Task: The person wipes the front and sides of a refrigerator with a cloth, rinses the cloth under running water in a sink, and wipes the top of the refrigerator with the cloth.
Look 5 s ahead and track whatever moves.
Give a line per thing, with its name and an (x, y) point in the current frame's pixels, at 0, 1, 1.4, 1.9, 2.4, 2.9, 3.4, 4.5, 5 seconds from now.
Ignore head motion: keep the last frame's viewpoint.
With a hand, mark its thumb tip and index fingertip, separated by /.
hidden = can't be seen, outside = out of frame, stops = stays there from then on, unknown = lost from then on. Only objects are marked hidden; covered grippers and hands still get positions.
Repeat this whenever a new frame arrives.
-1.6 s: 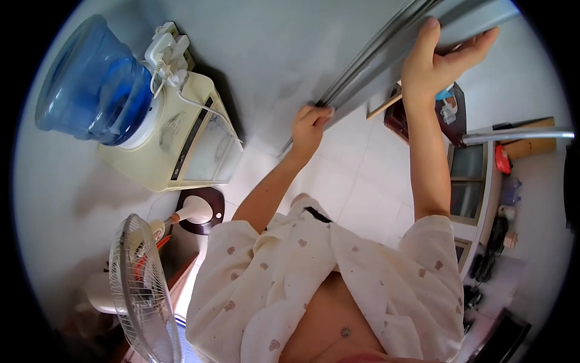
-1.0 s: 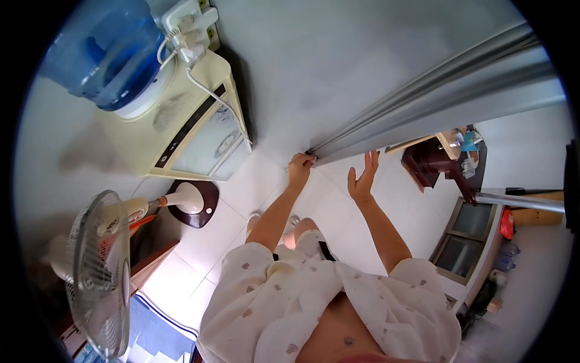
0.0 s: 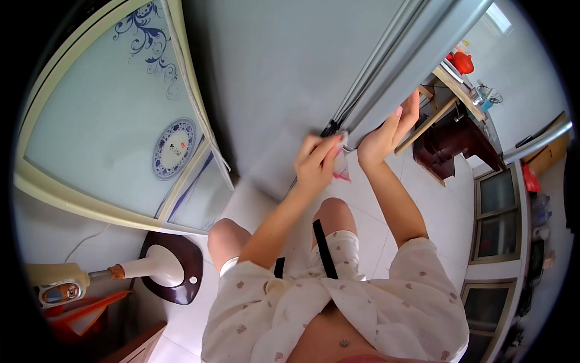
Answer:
white cloth with pink trim: (342, 158) (340, 139) (296, 168) (302, 177) (315, 172) (314, 174) (337, 145) (308, 176) (329, 160)
left hand: (333, 143)/(338, 136) (338, 142)/(336, 134) (334, 155)/(335, 152) (337, 182)/(344, 174) (317, 180)/(315, 169) (320, 179)/(313, 172) (336, 153)/(333, 143) (312, 186)/(305, 175) (327, 176)/(321, 166)
right hand: (398, 108)/(413, 89) (395, 109)/(406, 88) (395, 110)/(406, 88) (394, 109)/(407, 87) (393, 108)/(406, 87) (392, 106)/(403, 89) (393, 108)/(401, 91) (379, 109)/(400, 95) (366, 107)/(397, 90)

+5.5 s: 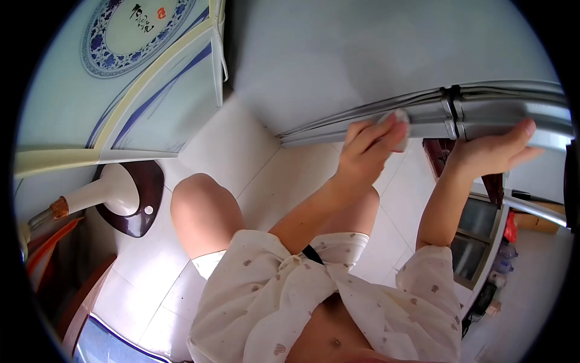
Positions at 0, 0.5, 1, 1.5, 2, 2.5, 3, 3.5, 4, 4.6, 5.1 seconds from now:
white cloth with pink trim: (400, 127) (342, 132) (318, 139) (298, 139) (285, 140) (286, 140) (302, 151) (556, 231) hidden hidden outside
left hand: (386, 141)/(399, 128) (334, 147)/(334, 128) (321, 148)/(317, 135) (298, 144)/(297, 136) (288, 144)/(285, 142) (294, 148)/(285, 136) (303, 151)/(301, 141) unknown
right hand: (527, 126)/(532, 124) (522, 125)/(526, 121) (523, 131)/(517, 126) (525, 131)/(521, 122) (524, 138)/(526, 117) (524, 128)/(524, 109) (522, 131)/(538, 135) (536, 191)/(531, 151) unknown

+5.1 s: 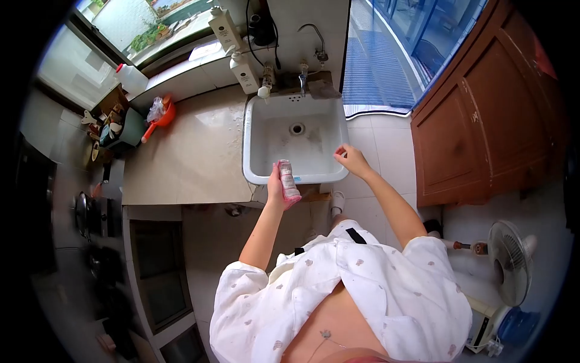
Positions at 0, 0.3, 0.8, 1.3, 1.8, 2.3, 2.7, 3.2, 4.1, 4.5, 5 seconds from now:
white cloth with pink trim: (288, 182) (300, 140) (308, 117) (310, 110) (298, 113) (295, 122) (311, 110) (313, 115) (303, 111) (313, 109) (312, 113)
left hand: (278, 165)/(286, 167) (280, 132)/(286, 129) (297, 107)/(298, 109) (304, 104)/(306, 102) (279, 109)/(283, 110) (276, 120)/(275, 122) (312, 112)/(312, 112) (294, 98)/(298, 102) (289, 103)/(293, 105) (299, 105)/(304, 107) (309, 108)/(307, 106)
right hand: (333, 156)/(337, 154) (315, 100)/(319, 95) (301, 91)/(305, 77) (312, 104)/(319, 89) (309, 101)/(309, 101) (301, 109)/(304, 108) (305, 106)/(308, 106) (319, 120)/(321, 118) (310, 99)/(312, 101) (316, 101)/(315, 100) (313, 98)/(308, 105)

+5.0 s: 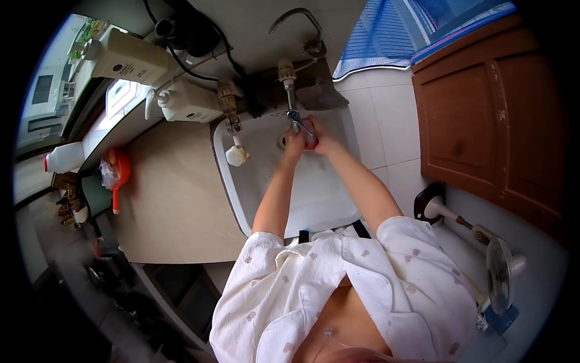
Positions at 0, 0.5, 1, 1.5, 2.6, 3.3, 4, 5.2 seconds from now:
white cloth with pink trim: (309, 136) (306, 134) (304, 131) (304, 141) (318, 135) (286, 143) (286, 140) (300, 142)
left hand: (303, 128)/(299, 121) (294, 121)/(294, 122) (301, 115)/(305, 118) (282, 122)/(279, 130) (300, 122)/(302, 124) (263, 131)/(272, 134) (262, 141)/(268, 140) (291, 132)/(299, 133)
right hand: (308, 115)/(301, 122) (298, 116)/(291, 132) (300, 126)/(305, 138) (305, 130)/(305, 129) (336, 126)/(330, 120) (297, 129)/(295, 127) (290, 123)/(295, 120) (304, 130)/(299, 133)

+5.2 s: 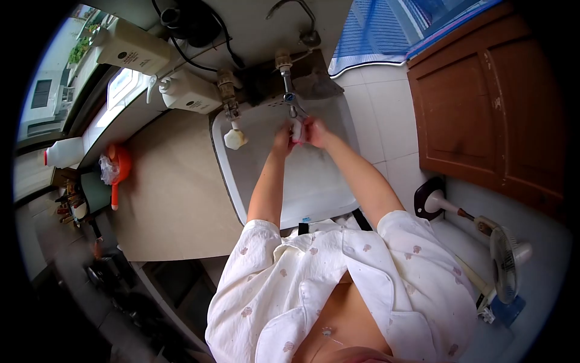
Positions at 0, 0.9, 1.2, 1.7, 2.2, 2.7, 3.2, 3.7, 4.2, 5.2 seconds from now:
white cloth with pink trim: (298, 131) (300, 133) (303, 130) (308, 125) (301, 125) (305, 123) (314, 121) (283, 128) (291, 135) (308, 122)
left hand: (289, 122)/(296, 123) (297, 108)/(298, 111) (297, 107)/(297, 112) (295, 106)/(297, 106) (278, 125)/(277, 121) (299, 120)/(300, 115) (295, 110)/(298, 113) (264, 126)/(270, 125) (283, 123)/(283, 118) (292, 118)/(292, 115)
right hand: (302, 118)/(297, 121) (300, 104)/(292, 121) (295, 108)/(296, 121) (311, 116)/(306, 113) (301, 114)/(304, 113) (310, 112)/(307, 104) (331, 108)/(328, 109) (287, 117)/(284, 114) (294, 109)/(294, 107) (317, 108)/(310, 106)

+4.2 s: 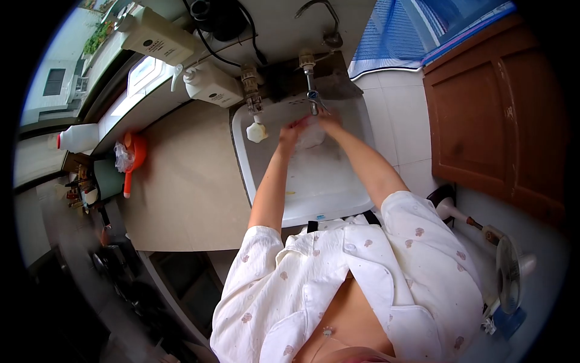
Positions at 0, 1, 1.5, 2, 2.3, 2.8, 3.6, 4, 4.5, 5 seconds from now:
white cloth with pink trim: (310, 132) (327, 121) (318, 134) (321, 134) (322, 134) (319, 127) (323, 125) (329, 118) (335, 119) (303, 127)
left hand: (304, 120)/(303, 116) (311, 116)/(311, 114) (316, 112)/(316, 111) (316, 108)/(317, 112) (318, 108)/(323, 113) (303, 107)/(305, 114) (322, 124)/(320, 122) (308, 113)/(304, 110) (320, 109)/(314, 111) (296, 120)/(296, 118)
right hand: (314, 108)/(314, 106) (337, 108)/(330, 106) (321, 105)/(306, 116) (320, 108)/(313, 121) (321, 110)/(314, 128) (324, 124)/(322, 121) (323, 113)/(321, 115) (346, 111)/(346, 108) (346, 108)/(346, 107) (302, 117)/(297, 114)

